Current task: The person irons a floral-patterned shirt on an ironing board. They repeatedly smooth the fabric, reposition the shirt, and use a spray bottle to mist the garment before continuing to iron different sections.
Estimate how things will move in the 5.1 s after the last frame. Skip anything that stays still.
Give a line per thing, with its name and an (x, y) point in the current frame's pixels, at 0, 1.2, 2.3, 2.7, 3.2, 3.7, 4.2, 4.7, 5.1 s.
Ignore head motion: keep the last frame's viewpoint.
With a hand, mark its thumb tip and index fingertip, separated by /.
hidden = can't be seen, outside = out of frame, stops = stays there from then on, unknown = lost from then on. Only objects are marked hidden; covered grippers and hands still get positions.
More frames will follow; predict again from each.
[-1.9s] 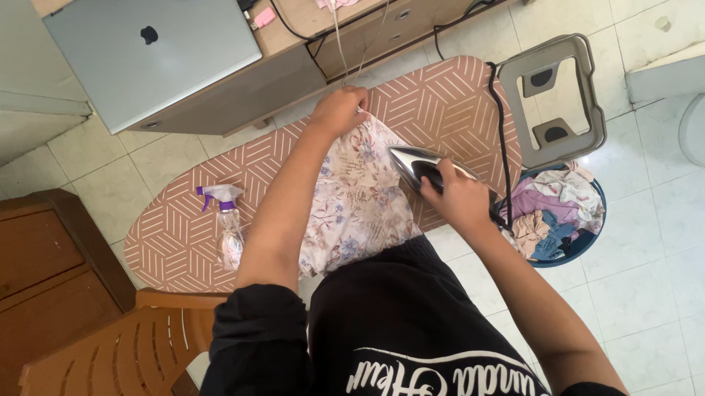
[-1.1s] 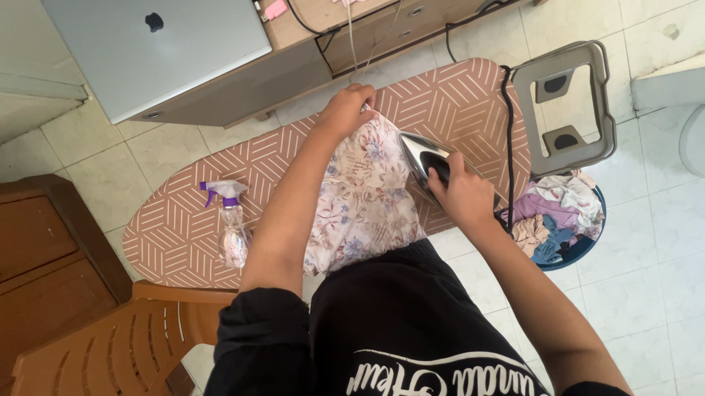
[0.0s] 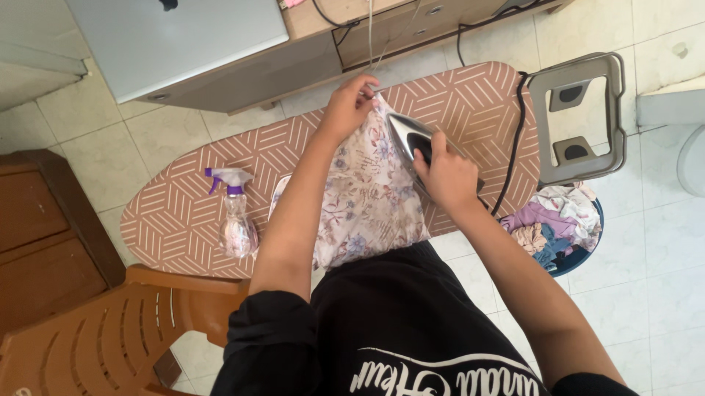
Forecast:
black and silver iron: (422, 148) (408, 137) (383, 156) (369, 153) (364, 165) (353, 180) (343, 169) (354, 142) (367, 176)
floral shirt: (370, 192) (356, 204) (354, 206) (357, 209) (355, 211) (354, 217) (353, 215) (352, 213) (355, 209)
left hand: (377, 103)/(375, 84) (321, 158)/(320, 159) (316, 161)/(316, 163) (329, 189)/(307, 166) (303, 183)/(297, 179) (299, 184)/(287, 182) (306, 186)/(289, 182) (310, 185)/(302, 180) (303, 177)/(297, 173)
right hand: (417, 152)/(437, 148) (405, 134)/(424, 123) (378, 162)/(392, 145) (364, 154)/(383, 140) (359, 172)/(371, 152) (350, 190)/(357, 168) (338, 174)/(348, 155) (343, 140)/(362, 122) (361, 188)/(370, 164)

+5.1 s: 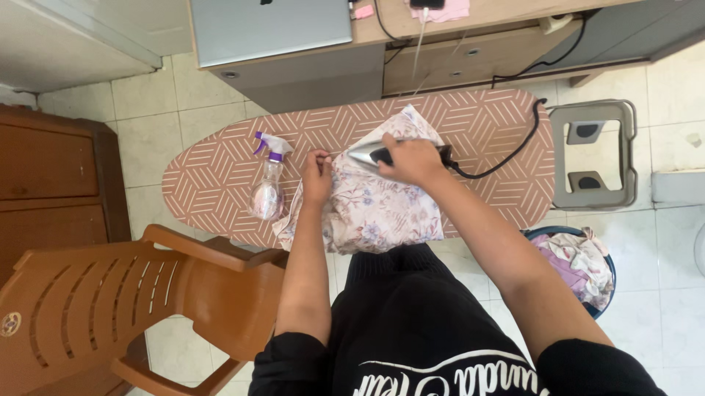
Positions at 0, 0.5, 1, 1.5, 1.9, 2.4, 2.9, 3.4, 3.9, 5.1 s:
black and silver iron: (389, 157) (410, 183) (476, 149) (448, 144) (437, 133) (504, 174) (571, 182) (586, 162) (587, 155) (596, 174)
floral shirt: (369, 198) (368, 197) (374, 192) (374, 191) (374, 191) (380, 189) (419, 192) (457, 182) (461, 182) (472, 219)
left hand: (329, 157)/(325, 153) (328, 158)/(326, 154) (338, 158)/(334, 157) (335, 157)/(333, 157) (336, 157)/(333, 157) (364, 147)/(364, 149) (450, 123)/(451, 126) (493, 116)/(491, 116) (491, 115)/(488, 116) (527, 176)/(527, 170)
right hand: (382, 166)/(393, 148) (401, 188)/(412, 170) (474, 151)/(491, 138) (441, 142)/(456, 129) (432, 131)/(447, 118) (502, 171)/(519, 164) (581, 168)/(599, 174) (599, 146)/(616, 154) (597, 139)/(615, 148) (530, 189)/(554, 143)

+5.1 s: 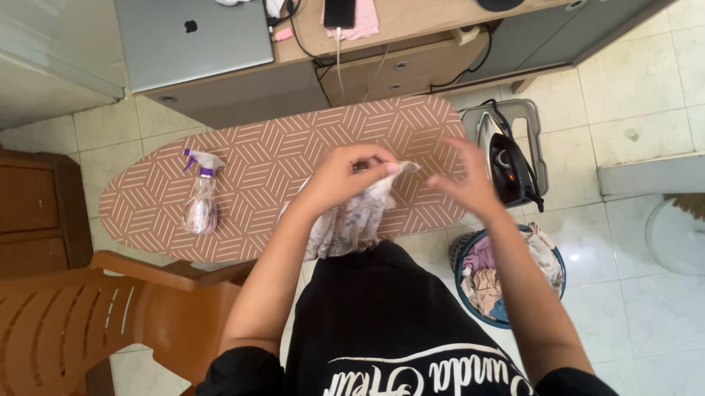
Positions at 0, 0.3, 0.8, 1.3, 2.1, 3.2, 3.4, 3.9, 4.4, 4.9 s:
floral shirt: (350, 216) (349, 233) (361, 218) (349, 218) (328, 246) (357, 190) (355, 190) (348, 197) (332, 207) (339, 197)
left hand: (393, 170)/(397, 166) (383, 182)/(388, 174) (308, 230)/(299, 209) (305, 231)/(299, 226) (313, 210)/(313, 181) (263, 168)/(268, 153) (293, 182)/(282, 155) (284, 186)/(267, 160) (249, 200)/(240, 171) (261, 207)/(256, 179)
right hand: (427, 186)/(445, 140) (378, 200)/(376, 191) (423, 195)/(425, 179) (361, 195)/(360, 186) (329, 190)/(320, 192) (438, 124)/(441, 120) (433, 136)/(445, 130) (405, 170)/(423, 157) (408, 182)/(411, 172) (308, 233)/(295, 200)

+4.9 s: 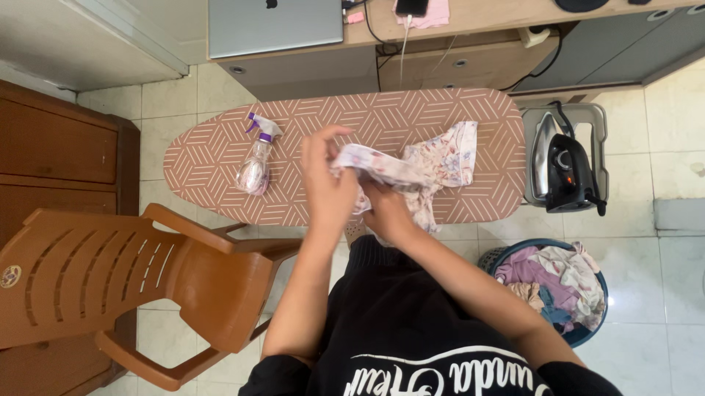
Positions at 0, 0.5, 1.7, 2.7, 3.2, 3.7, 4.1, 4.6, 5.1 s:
floral shirt: (410, 171) (401, 174) (392, 181) (381, 189) (417, 178) (399, 168) (395, 169) (417, 176) (411, 152)
left hand: (341, 162)/(347, 131) (326, 156)/(328, 120) (338, 155)/(332, 142) (326, 183)/(315, 179) (331, 160)/(334, 134) (353, 155)/(340, 137) (366, 224)/(361, 228) (329, 192)/(326, 186) (348, 189)/(346, 183)
right hand: (364, 207)/(359, 172) (371, 216)/(371, 197) (436, 152)/(454, 136) (410, 172)/(422, 167) (504, 153)/(512, 142) (477, 163)/(482, 154) (444, 201)/(456, 204) (527, 133)/(530, 131) (437, 184)/(437, 173)

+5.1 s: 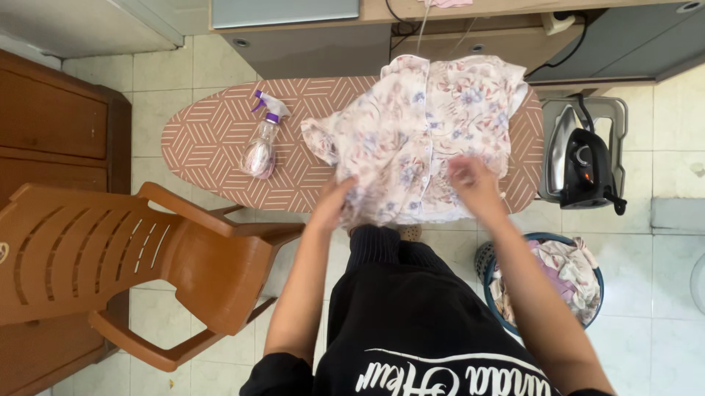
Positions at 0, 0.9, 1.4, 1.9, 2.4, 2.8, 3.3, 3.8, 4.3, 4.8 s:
floral shirt: (424, 141) (462, 134) (439, 140) (428, 143) (419, 148) (360, 67) (458, 19) (501, 36) (442, 100) (439, 22)
left hand: (357, 176)/(355, 171) (359, 119)/(370, 112) (343, 136)/(354, 130) (337, 154)/(349, 146) (314, 149)/(324, 148) (234, 72)/(245, 54) outside (357, 98)/(359, 78) (331, 76)/(344, 70) outside
right hand: (451, 176)/(451, 164) (539, 180)/(539, 168) (497, 165)/(498, 158) (434, 143)/(440, 147) (452, 118)/(451, 120) outside outside outside (616, 95)/(623, 104) (694, 3)/(680, 2)

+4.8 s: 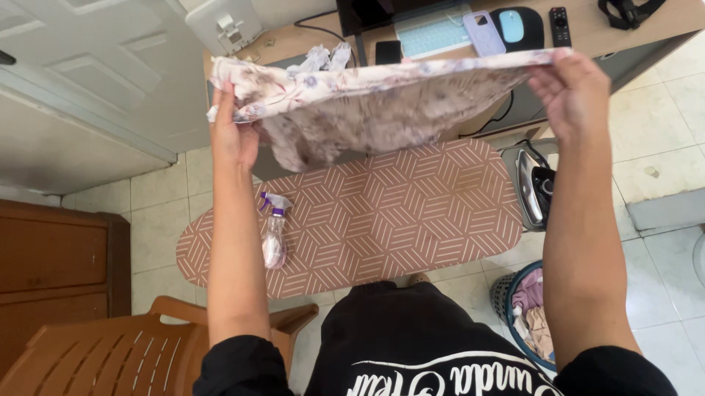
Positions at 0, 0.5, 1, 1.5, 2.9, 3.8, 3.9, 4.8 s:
floral shirt: (374, 107) (394, 195) (384, 204) (378, 124) (387, 202) (385, 193) (380, 191) (389, 190)
left hand: (228, 89)/(232, 72) (306, 252)/(305, 240) (327, 260)/(332, 258) (243, 136)/(253, 122) (342, 265)/(332, 250) (353, 231)/(353, 213) (366, 245)/(367, 231) (358, 264)/(378, 246)
right hand: (560, 57)/(550, 58) (534, 206)/(536, 211) (506, 205)/(504, 209) (598, 77)/(591, 77) (498, 233)/(505, 225) (465, 146)/(469, 134) (461, 155)/(467, 136) (504, 208)/(501, 217)

